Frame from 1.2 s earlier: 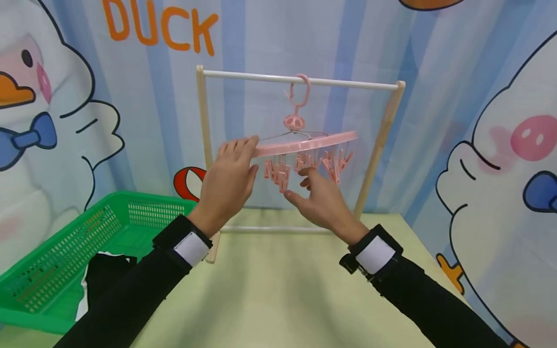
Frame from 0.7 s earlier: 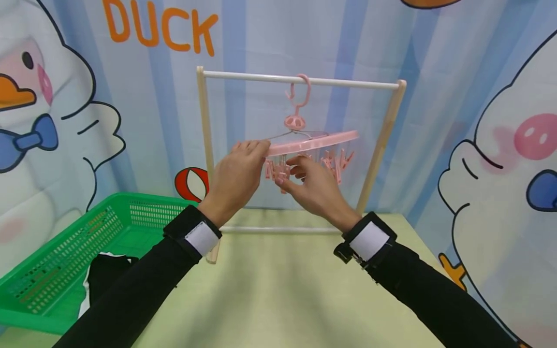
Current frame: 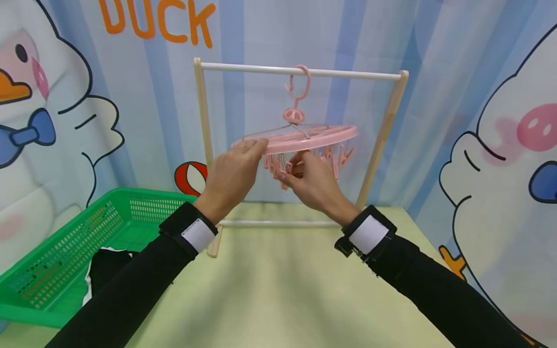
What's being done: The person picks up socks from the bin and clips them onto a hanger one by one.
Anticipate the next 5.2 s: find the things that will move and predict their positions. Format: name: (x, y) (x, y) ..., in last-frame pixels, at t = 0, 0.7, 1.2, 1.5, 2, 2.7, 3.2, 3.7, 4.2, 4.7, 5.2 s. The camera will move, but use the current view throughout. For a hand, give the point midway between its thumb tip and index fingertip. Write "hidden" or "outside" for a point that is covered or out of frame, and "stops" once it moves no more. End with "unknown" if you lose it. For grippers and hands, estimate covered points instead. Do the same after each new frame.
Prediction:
black sock: (107, 268) (107, 268) (107, 268) (107, 268) (107, 268) (107, 268) (107, 268) (107, 268) (118, 275) (120, 275) (131, 254)
left hand: (266, 153) (263, 153) (262, 155) (260, 158) (262, 163) (241, 155) (139, 206) (120, 244) (124, 244) (120, 237) (133, 217)
right hand: (283, 172) (280, 176) (279, 177) (278, 178) (277, 181) (277, 182) (282, 181) stops

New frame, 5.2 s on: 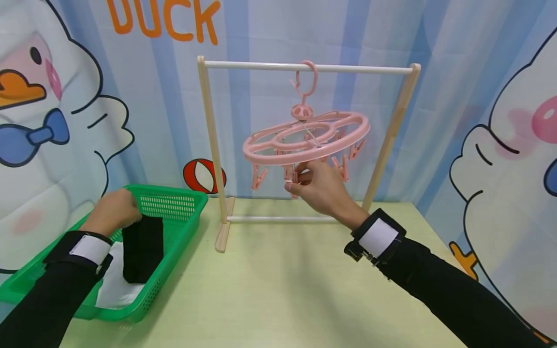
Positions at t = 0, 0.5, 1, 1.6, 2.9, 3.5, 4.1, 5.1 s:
black sock: (143, 248) (217, 199) (272, 219) (292, 220) (295, 216) (294, 214) (264, 206) (264, 206)
left hand: (144, 214) (215, 177) (271, 196) (286, 194) (287, 186) (285, 184) (286, 157) (283, 162)

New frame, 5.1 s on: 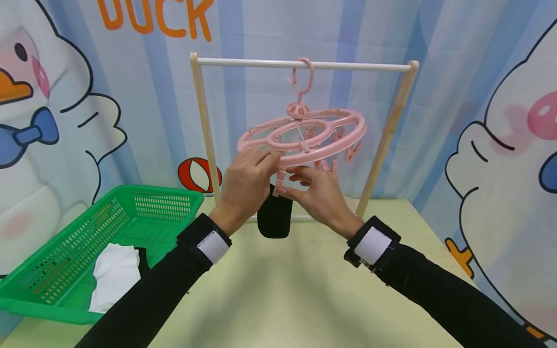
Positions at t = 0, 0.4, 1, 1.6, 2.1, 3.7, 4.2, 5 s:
white sock: (116, 276) (116, 276) (116, 276) (116, 276) (116, 276) (116, 276) (116, 276) (131, 256)
left hand: (279, 161) (273, 160) (259, 155) (257, 154) (258, 153) (158, 194) (124, 240) (137, 214)
right hand: (280, 180) (284, 189) (305, 202) (306, 170) (303, 168) (297, 183) stops

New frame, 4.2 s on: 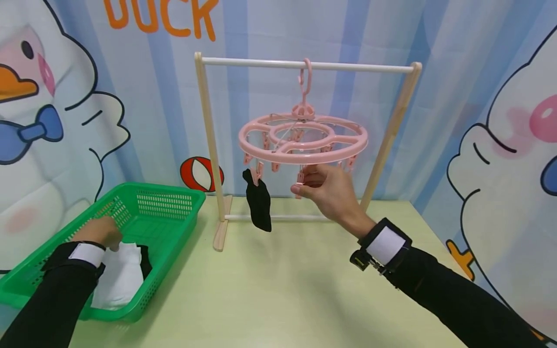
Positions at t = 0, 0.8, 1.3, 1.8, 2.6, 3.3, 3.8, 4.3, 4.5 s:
white sock: (119, 276) (134, 252) (185, 193) (244, 223) (290, 230) (299, 221) stops
left hand: (126, 238) (139, 212) (190, 173) (244, 186) (288, 199) (294, 193) (294, 193) (292, 193) (289, 189)

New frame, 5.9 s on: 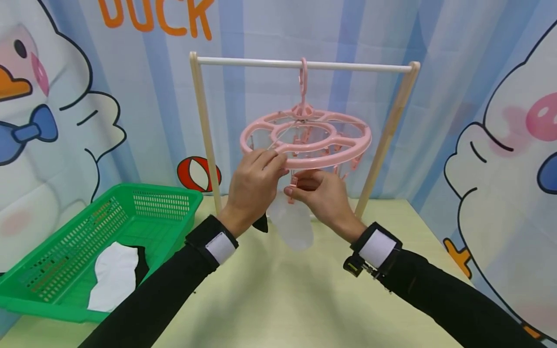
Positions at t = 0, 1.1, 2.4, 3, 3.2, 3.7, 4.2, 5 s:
left hand: (286, 164) (269, 158) (264, 157) (245, 151) (222, 152) (146, 209) (128, 236) (130, 227)
right hand: (287, 184) (300, 163) (292, 166) (293, 171) (294, 169) stops

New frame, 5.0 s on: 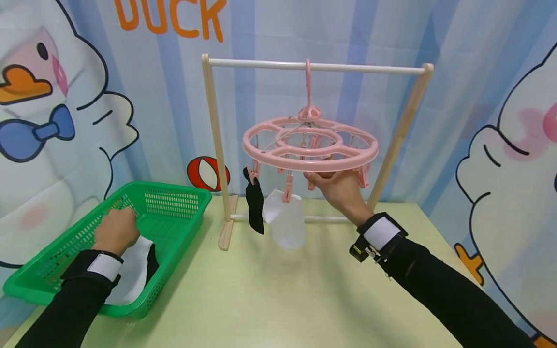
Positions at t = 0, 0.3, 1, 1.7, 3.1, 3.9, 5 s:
white sock: (132, 270) (147, 248) (237, 236) (308, 245) (311, 210) stops
left hand: (142, 225) (162, 207) (242, 198) (304, 212) (300, 182) (299, 197) (306, 166)

